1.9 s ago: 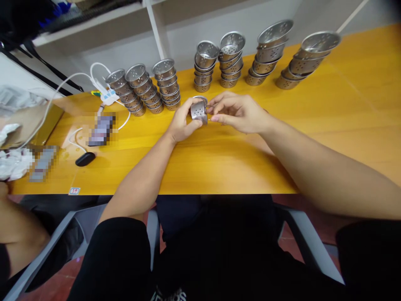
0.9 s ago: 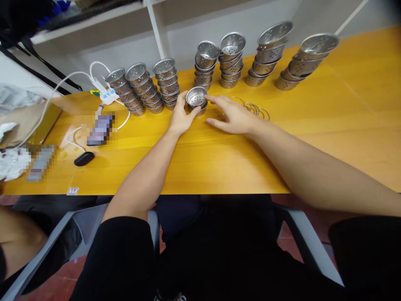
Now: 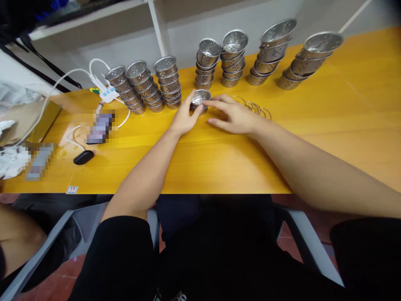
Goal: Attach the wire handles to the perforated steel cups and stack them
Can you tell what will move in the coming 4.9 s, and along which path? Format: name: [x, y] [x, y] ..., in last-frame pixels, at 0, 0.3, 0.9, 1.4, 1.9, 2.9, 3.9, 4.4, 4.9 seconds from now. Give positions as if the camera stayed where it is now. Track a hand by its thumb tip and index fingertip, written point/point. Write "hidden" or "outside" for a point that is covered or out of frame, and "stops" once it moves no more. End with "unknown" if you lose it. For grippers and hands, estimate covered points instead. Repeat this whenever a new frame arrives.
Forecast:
perforated steel cup: [209, 51] [209, 51] [207, 53] [199, 87] [207, 99] [208, 103] [202, 93] [197, 92] [202, 96]
left hand: [201, 108]/[195, 91] [201, 107]/[191, 89] [201, 110]/[190, 90] [206, 107]/[184, 76] [208, 113]/[204, 83] [206, 111]/[213, 87] [204, 108]/[193, 79] [200, 105]/[191, 83] [201, 106]/[196, 89]
right hand: [207, 123]/[198, 103] [207, 113]/[203, 90] [211, 64]/[208, 60] [199, 104]/[198, 101] [203, 122]/[197, 102] [212, 113]/[214, 110] [217, 108]/[222, 102] [206, 121]/[206, 93] [206, 121]/[201, 94]

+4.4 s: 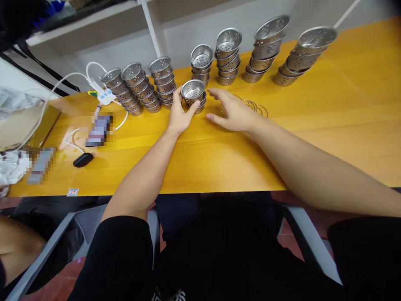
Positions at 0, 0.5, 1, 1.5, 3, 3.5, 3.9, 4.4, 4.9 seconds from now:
perforated steel cup: [202, 57] [202, 57] [202, 57] [202, 57] [204, 29] [199, 92] [204, 103] stops
perforated steel cup: [201, 70] [201, 70] [201, 70] [201, 70] [196, 57] [193, 112] [197, 115] stops
left hand: [197, 104]/[187, 83] [197, 106]/[192, 88] [198, 107]/[196, 89] [192, 103]/[188, 85] [197, 108]/[199, 106] [209, 106]/[194, 74] [210, 113]/[207, 89] [208, 118]/[211, 92] [210, 119]/[210, 93]
right hand: [203, 120]/[202, 92] [203, 120]/[197, 94] [203, 121]/[195, 99] [204, 118]/[200, 89] [206, 55]/[198, 57] [203, 113]/[198, 110] [209, 126]/[203, 115] [206, 112]/[212, 111] [208, 118]/[217, 114]

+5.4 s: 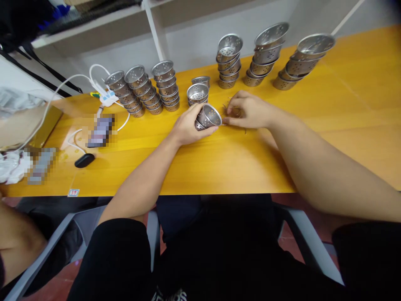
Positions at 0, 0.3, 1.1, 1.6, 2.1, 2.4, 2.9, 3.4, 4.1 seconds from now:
perforated steel cup: [209, 116] [209, 113] [216, 80] [200, 87] stops
perforated steel cup: [200, 124] [198, 122] [193, 114] [193, 115] [196, 110] [197, 108] [195, 108] [199, 108] [204, 111]
left hand: [213, 128]/[210, 106] [217, 124]/[209, 104] [205, 117]/[184, 88] [205, 114]/[191, 93] [209, 112]/[188, 84] [209, 114]/[194, 85] [208, 117]/[193, 88] [211, 117]/[201, 90] [212, 119]/[208, 92]
right hand: [220, 123]/[227, 117] [215, 125]/[210, 109] [205, 94]/[211, 75] [191, 100]/[198, 85] [204, 83]/[208, 73] [194, 122]/[192, 115] [195, 119]/[189, 105] [195, 118]/[195, 116] [196, 115]/[218, 123]

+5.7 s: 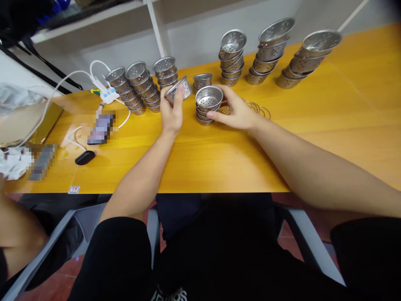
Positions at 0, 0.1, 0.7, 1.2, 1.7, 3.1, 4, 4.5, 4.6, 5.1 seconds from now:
perforated steel cup: [206, 115] [203, 119] [200, 116] [198, 108] hidden [191, 94] stops
perforated steel cup: [207, 110] [204, 113] [201, 109] [199, 102] [189, 91] stops
perforated steel cup: [209, 100] [206, 103] [201, 102] [199, 95] [188, 83] stops
perforated steel cup: hidden [181, 88] [201, 91] [198, 85] [187, 74] stops
perforated steel cup: hidden hidden hidden hidden hidden [256, 85] [256, 75] [207, 109] [208, 110] [205, 114]
perforated steel cup: [202, 81] [202, 81] [202, 81] [202, 81] [202, 81] [249, 97] [249, 94] stops
perforated steel cup: [204, 121] [202, 124] [201, 122] [199, 114] hidden [190, 101] stops
right hand: [207, 117]/[203, 87] [203, 122]/[198, 93] [197, 119]/[200, 75] [201, 110]/[197, 78] [210, 100]/[208, 89] [246, 103]/[250, 99] [244, 96]/[242, 93] [204, 126]/[199, 119] [203, 124]/[197, 106] [211, 125]/[208, 117]

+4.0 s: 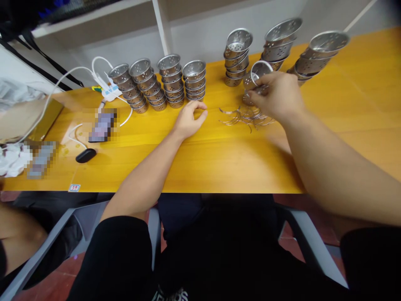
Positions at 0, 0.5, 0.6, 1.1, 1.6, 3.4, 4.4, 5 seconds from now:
perforated steel cup: [261, 74] [210, 109] [211, 109] [209, 113] [210, 116] [206, 43] [196, 62] [194, 59]
left hand: [204, 114]/[205, 108] [216, 124]/[213, 98] [215, 123]/[213, 98] [209, 129]/[213, 104] [209, 131]/[214, 109] [199, 106]/[193, 89] [206, 112]/[205, 95] [202, 114]/[204, 103]
right hand: [249, 96]/[246, 93] [208, 126]/[203, 118] [207, 124]/[202, 105] [216, 125]/[212, 117] [214, 126]/[214, 125] [196, 63]/[201, 31] [185, 73]/[193, 54] [258, 89]/[252, 87]

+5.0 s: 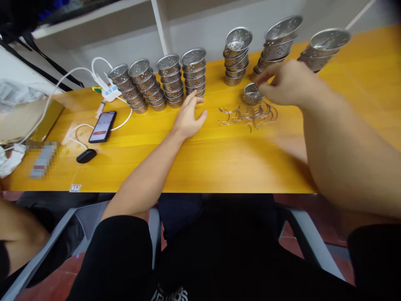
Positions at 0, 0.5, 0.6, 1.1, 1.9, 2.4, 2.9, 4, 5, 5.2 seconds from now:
perforated steel cup: [253, 94] [227, 98] [214, 106] [211, 109] [212, 110] [203, 110] [203, 111] [207, 110] [217, 109] [217, 109]
perforated steel cup: [239, 39] [239, 39] [239, 39] [239, 39] [239, 39] [239, 39] [239, 39] [239, 39] [239, 36] [234, 47]
pile of wire handles: [248, 115] [248, 115] [248, 115] [248, 115] [248, 115] [248, 115] [248, 115] [274, 111] [265, 112] [265, 112]
left hand: [202, 113]/[203, 103] [211, 117]/[209, 95] [215, 119]/[210, 92] [217, 122]/[214, 97] [215, 120]/[216, 98] [204, 122]/[200, 101] [202, 122]/[199, 99] [205, 121]/[203, 100] [206, 121]/[208, 102] [210, 116]/[206, 92]
right hand: [257, 88]/[252, 86] [230, 109]/[226, 110] [220, 120]/[217, 119] [208, 123]/[209, 118] [208, 120]/[220, 115] [224, 122]/[230, 115] [216, 125]/[214, 112] [259, 103]/[263, 104] [246, 46]/[237, 42] [235, 65]/[229, 66]

